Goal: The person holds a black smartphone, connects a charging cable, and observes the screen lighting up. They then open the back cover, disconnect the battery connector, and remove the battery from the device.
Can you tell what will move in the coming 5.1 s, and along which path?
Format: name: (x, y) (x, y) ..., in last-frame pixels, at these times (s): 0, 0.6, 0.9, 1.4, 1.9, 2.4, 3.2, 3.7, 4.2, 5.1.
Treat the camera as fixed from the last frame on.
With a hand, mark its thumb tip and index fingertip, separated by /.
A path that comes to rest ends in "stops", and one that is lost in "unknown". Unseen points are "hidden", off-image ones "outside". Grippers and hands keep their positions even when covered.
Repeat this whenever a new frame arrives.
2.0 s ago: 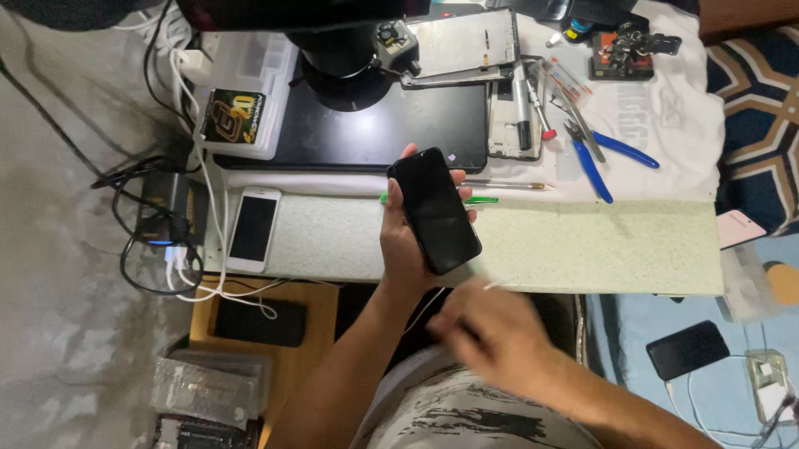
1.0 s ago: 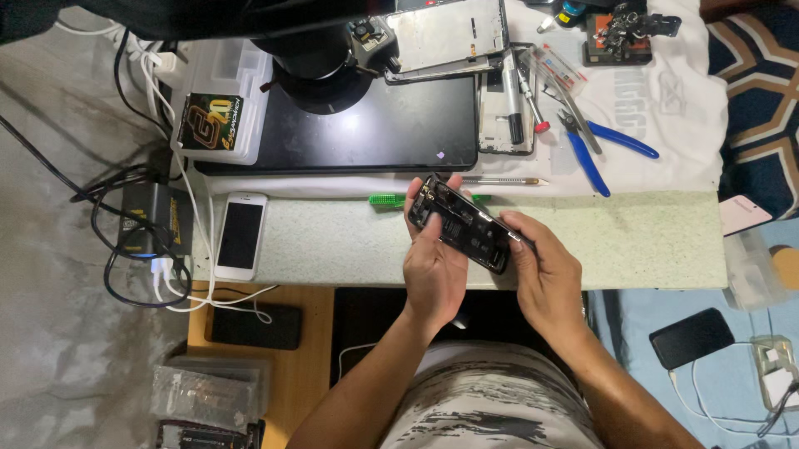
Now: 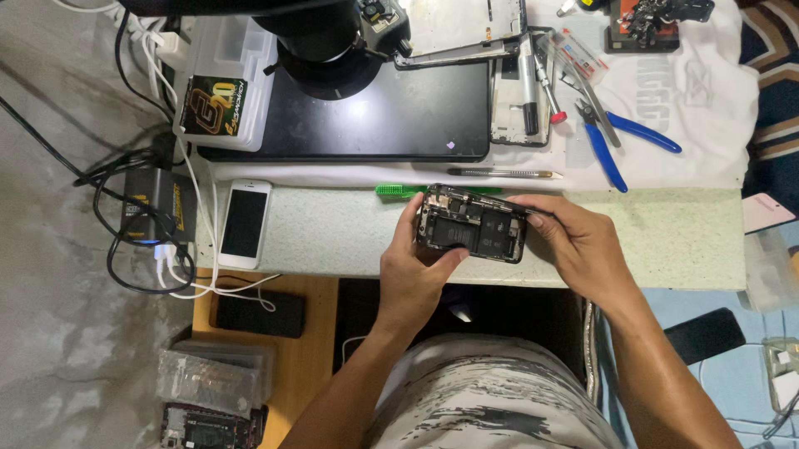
black L-shaped phone battery: (476, 233) (475, 241) (447, 239) stops
left hand: (463, 253)/(426, 199) (467, 273)/(420, 206) (465, 274)/(421, 205) (432, 218)/(430, 181) (422, 212)/(432, 189) stops
right hand: (529, 218)/(514, 198) (528, 217)/(513, 202) (527, 215)/(514, 205) (519, 212)/(512, 201) (555, 204)/(565, 199) (480, 246)/(481, 228) (465, 244)/(467, 234) (461, 239)/(472, 232) stops

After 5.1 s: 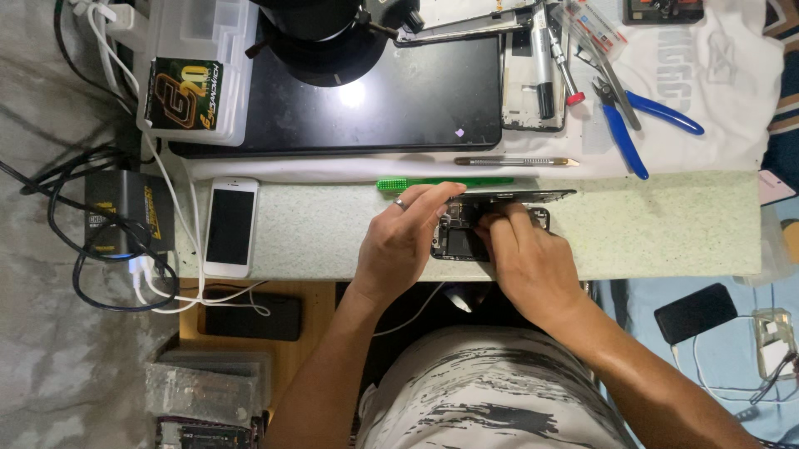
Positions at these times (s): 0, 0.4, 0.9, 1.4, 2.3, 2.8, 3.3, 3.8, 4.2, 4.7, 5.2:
thin dark metal connector bracket: hidden hidden hidden (487, 224) (599, 213) stops
right hand: (483, 236)/(496, 231) (485, 240)/(485, 225) (483, 235)/(489, 226) (509, 236)/(507, 227) (505, 268)/(497, 248) (478, 254)/(467, 239) (477, 254)/(463, 233) (491, 265)/(484, 243) (503, 250)/(499, 230) (491, 249)/(489, 230) (487, 243)/(496, 236)

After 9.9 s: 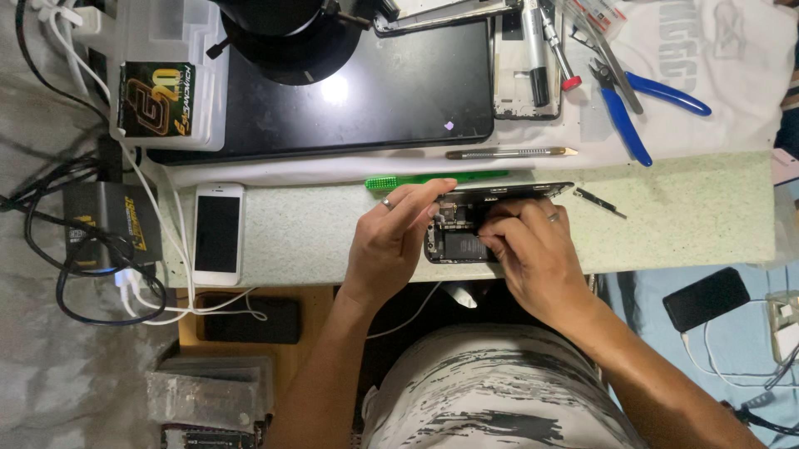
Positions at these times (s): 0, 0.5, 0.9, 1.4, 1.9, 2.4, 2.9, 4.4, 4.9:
black smartphone: (487, 226) (486, 227) (487, 227) (488, 228) (490, 229) (496, 227) (504, 226) (485, 227) (488, 228)
black L-shaped phone battery: (468, 246) (476, 246) (480, 247) (505, 251) (536, 248) (568, 241) (579, 234) (653, 224) (659, 225)
right hand: (485, 240)/(487, 232) (476, 269)/(489, 229) (479, 271)/(484, 227) (496, 269)/(513, 222) (532, 269)/(559, 224) (578, 259)/(593, 220) (561, 252)/(599, 215) (632, 258)/(641, 228) (496, 261)/(484, 239)

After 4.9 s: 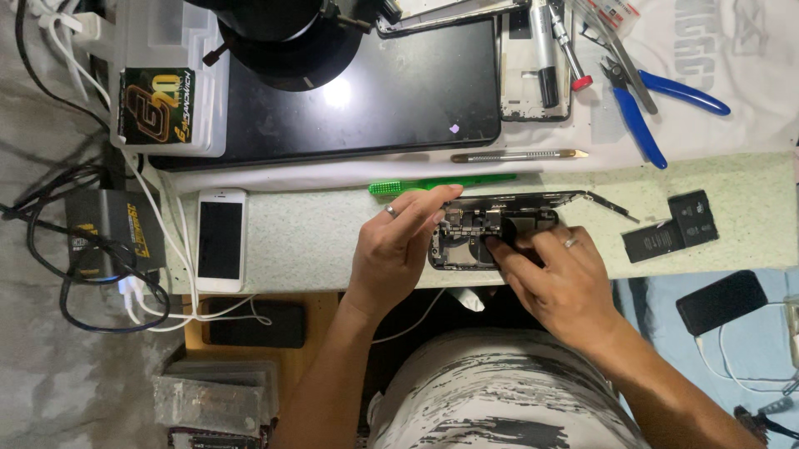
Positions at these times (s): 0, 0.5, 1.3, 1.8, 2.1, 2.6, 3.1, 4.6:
black smartphone: (494, 233) (494, 232) (494, 232) (495, 232) (497, 232) (499, 234) (497, 232) (446, 121)
left hand: (440, 213)/(455, 186) (440, 214)/(455, 187) (441, 214)/(456, 190) (442, 212)/(457, 188) (444, 213)/(460, 189) (442, 212)/(459, 186) (444, 219)/(443, 191) (366, 103)/(364, 83)
right hand: (503, 267)/(491, 245) (500, 261)/(489, 243) (500, 260)/(488, 240) (507, 275)/(500, 251) (511, 280)/(510, 264) (520, 278)/(530, 263) (532, 277)/(555, 245) (495, 161)/(496, 101)

